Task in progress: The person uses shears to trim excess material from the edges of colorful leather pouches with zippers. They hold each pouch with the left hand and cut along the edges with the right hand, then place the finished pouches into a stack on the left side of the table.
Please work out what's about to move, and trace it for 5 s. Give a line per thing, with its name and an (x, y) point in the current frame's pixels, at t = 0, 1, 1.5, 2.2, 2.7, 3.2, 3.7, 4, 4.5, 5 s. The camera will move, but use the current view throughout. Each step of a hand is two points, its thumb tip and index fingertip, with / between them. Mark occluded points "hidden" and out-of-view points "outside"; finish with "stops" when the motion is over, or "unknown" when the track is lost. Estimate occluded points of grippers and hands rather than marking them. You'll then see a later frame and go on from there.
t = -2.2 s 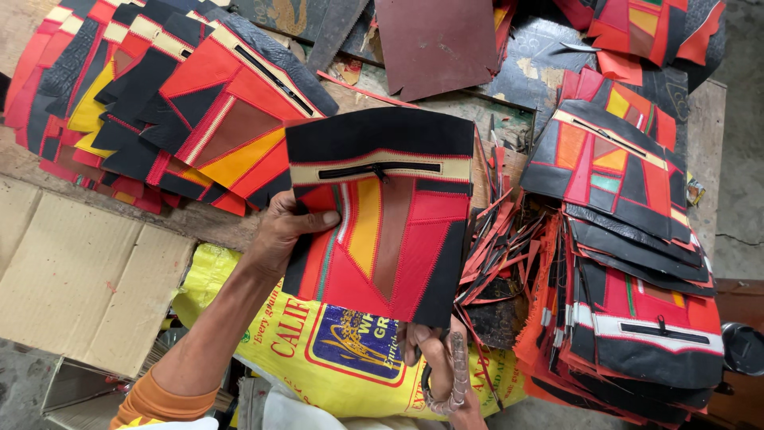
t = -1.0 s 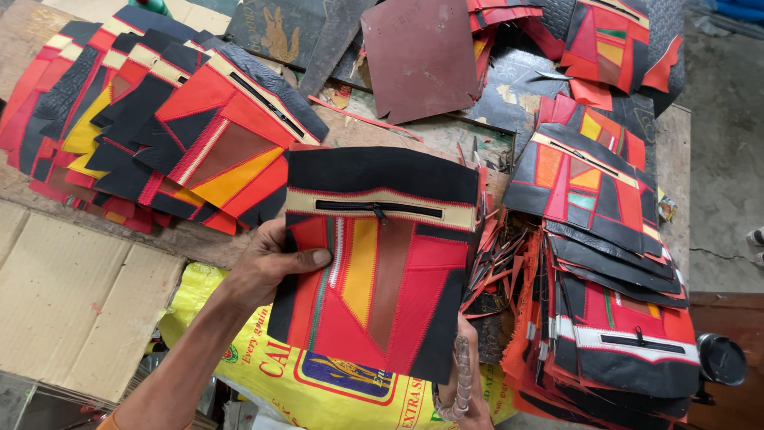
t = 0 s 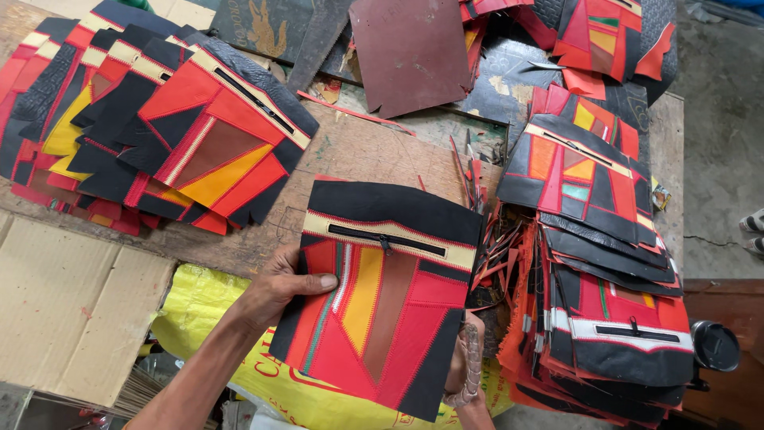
patchwork leather zipper pouch panel with green and white stripes: (376, 295) (377, 221) (353, 220) (368, 268) (352, 179) (363, 201) stops
large shears with wrapped handle: (469, 340) (486, 263) (477, 267) (498, 211) (472, 285) (443, 302) (440, 301) (441, 301) (441, 304) (442, 315)
left hand: (330, 280)/(341, 259) (407, 370)/(430, 323) (390, 268)/(397, 263) (380, 331)/(387, 319) (388, 214)/(397, 208) (407, 237)/(412, 226) (406, 236)/(414, 228) (405, 236)/(410, 231) (410, 245)/(419, 240) (406, 252)/(410, 246)
right hand: (437, 317)/(427, 319) (449, 276)/(455, 274) (440, 283)/(439, 283) (470, 223)/(468, 226) (445, 307)/(440, 326) (424, 317)/(420, 316) (421, 316)/(416, 321) (421, 314)/(415, 324) (424, 317)/(417, 326) (425, 335)/(418, 338)

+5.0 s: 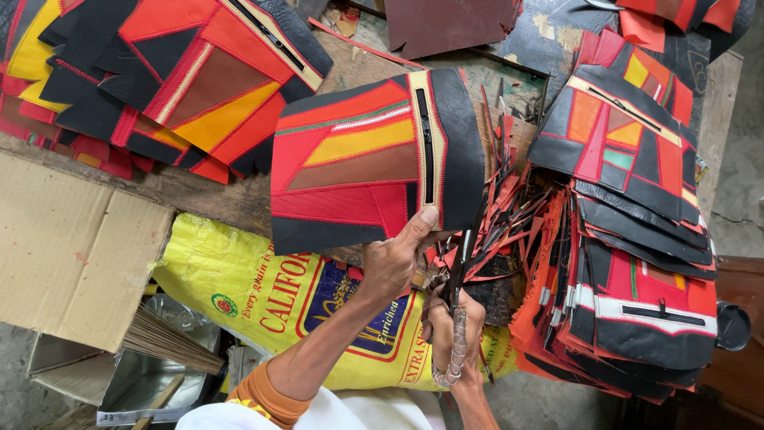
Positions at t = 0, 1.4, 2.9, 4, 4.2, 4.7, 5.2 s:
patchwork leather zipper pouch panel with green and white stripes: (378, 161) (375, 186) (380, 188) (389, 196) (391, 197) (395, 203) (389, 194)
large shears with wrapped handle: (457, 284) (463, 290) (465, 291) (470, 292) (470, 292) (468, 298) (471, 291)
left hand: (426, 217)/(431, 210) (422, 259)/(433, 252) (413, 252)/(425, 256) (413, 258)/(434, 263) (413, 259)/(433, 260) (401, 253)/(413, 254) (407, 260)/(425, 249)
right hand: (438, 302)/(430, 305) (436, 300)/(428, 305) (437, 304)/(428, 316) (445, 304)/(431, 308) (446, 305)/(434, 318) (443, 304)/(433, 323) (446, 295)/(436, 307)

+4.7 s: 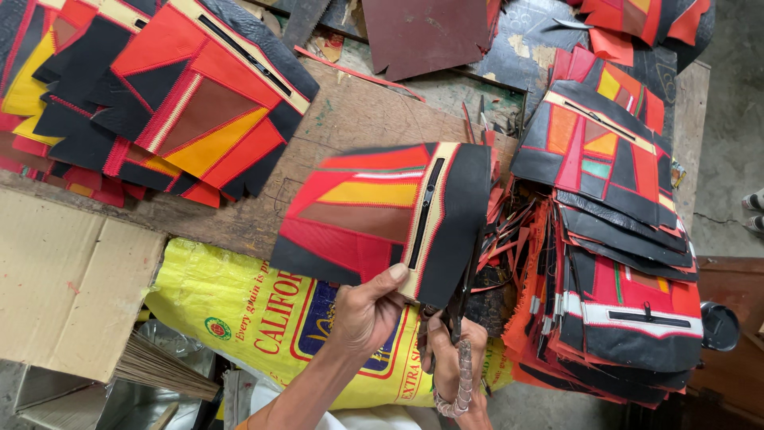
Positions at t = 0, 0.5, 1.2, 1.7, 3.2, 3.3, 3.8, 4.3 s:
patchwork leather zipper pouch panel with green and white stripes: (384, 220) (378, 212) (381, 211) (382, 210) (381, 217) (381, 218) (376, 222) (378, 234)
left hand: (391, 269)/(404, 269) (398, 275)/(415, 263) (394, 273)/(411, 268) (392, 271)/(408, 267) (390, 281)/(407, 274) (390, 279)/(405, 273) (388, 280)/(406, 273) (388, 297)/(404, 290)
right hand: (435, 317)/(427, 336) (437, 308)/(428, 321) (441, 319)/(430, 322) (441, 318)/(430, 330) (444, 308)/(431, 318) (443, 308)/(430, 316) (441, 312)/(431, 325) (447, 305)/(434, 315)

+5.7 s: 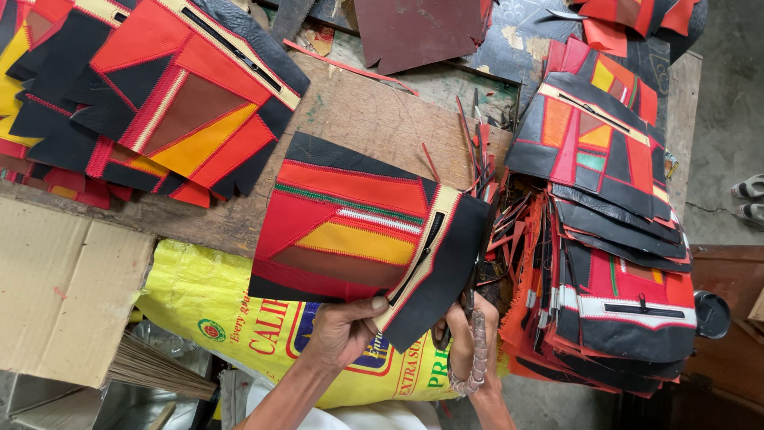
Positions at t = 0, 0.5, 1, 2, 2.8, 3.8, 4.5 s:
patchwork leather zipper pouch panel with green and white stripes: (370, 234) (369, 236) (394, 202) (376, 177) (372, 167) (391, 153) (392, 154)
large shears with wrapped handle: (469, 299) (469, 297) (493, 291) (480, 284) (454, 244) (447, 287) (445, 283)
left hand: (378, 301)/(381, 283) (374, 301)/(380, 282) (376, 271)/(387, 257) (335, 160)/(327, 133) (385, 208)/(387, 196) (433, 196)/(434, 185) (438, 196)/(438, 185)
right hand: (450, 299)/(440, 314) (449, 304)/(443, 322) (475, 273)/(465, 299) (456, 287)/(444, 307) (433, 250)/(424, 261) (424, 297)/(419, 306) (425, 293)/(419, 301)

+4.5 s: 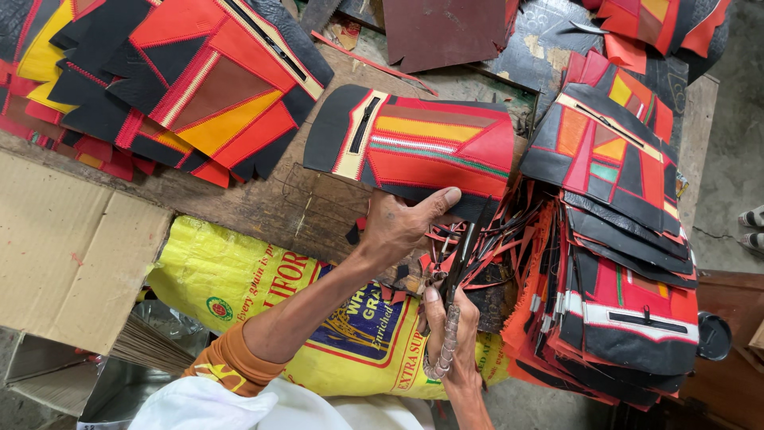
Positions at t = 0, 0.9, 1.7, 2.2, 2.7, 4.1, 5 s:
patchwork leather zipper pouch panel with green and white stripes: (412, 148) (411, 148) (421, 150) (424, 158) (425, 155) (436, 153) (430, 150)
large shears with wrapped handle: (452, 281) (453, 279) (461, 279) (464, 281) (463, 282) (459, 290) (454, 298)
left hand: (454, 192)/(453, 183) (454, 194)/(452, 183) (464, 208)/(464, 198) (465, 208)/(464, 202) (463, 209)/(462, 201) (460, 209)/(457, 178) (456, 200)/(454, 170)
right hand: (432, 288)/(425, 297) (429, 288)/(424, 298) (438, 288)/(427, 298) (440, 297)/(433, 300) (443, 303)/(434, 308) (443, 313)/(435, 317) (435, 314)/(426, 329)

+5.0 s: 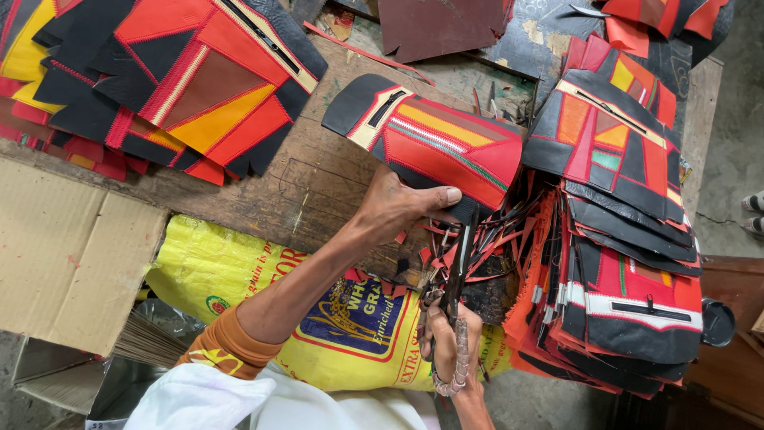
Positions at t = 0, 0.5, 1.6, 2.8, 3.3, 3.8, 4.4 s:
patchwork leather zipper pouch panel with green and white stripes: (427, 141) (426, 145) (402, 148) (392, 144) (381, 147) stops
large shears with wrapped handle: (455, 290) (456, 289) (438, 296) (407, 324) (381, 303) (378, 294) (380, 295)
left hand: (455, 192)/(453, 161) (455, 190)/(454, 160) (449, 400)/(408, 284) (357, 207)/(361, 168) (353, 220)/(360, 179) (355, 219)/(361, 183) (341, 182)/(355, 195)
right hand: (436, 307)/(428, 322) (437, 308)/(429, 322) (419, 310)/(412, 330) (389, 337)/(394, 369) (356, 318)/(366, 335) (351, 306)/(361, 324) (360, 302)/(365, 326)

